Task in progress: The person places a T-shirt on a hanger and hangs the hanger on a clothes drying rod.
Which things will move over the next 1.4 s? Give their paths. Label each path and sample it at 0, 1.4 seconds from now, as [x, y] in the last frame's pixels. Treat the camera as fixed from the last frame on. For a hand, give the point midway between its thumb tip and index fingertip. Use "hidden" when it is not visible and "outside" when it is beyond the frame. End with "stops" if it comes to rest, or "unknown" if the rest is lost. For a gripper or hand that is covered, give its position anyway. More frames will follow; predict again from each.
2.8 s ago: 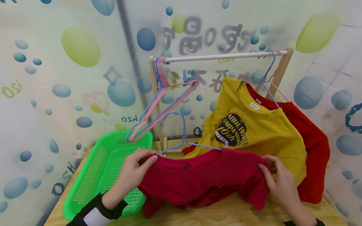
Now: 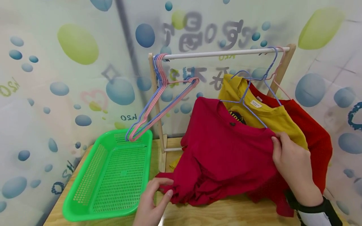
crimson T-shirt: [226, 158] [227, 136]
blue wire hanger: [243, 102] [259, 73]
right hand: [280, 139] [284, 107]

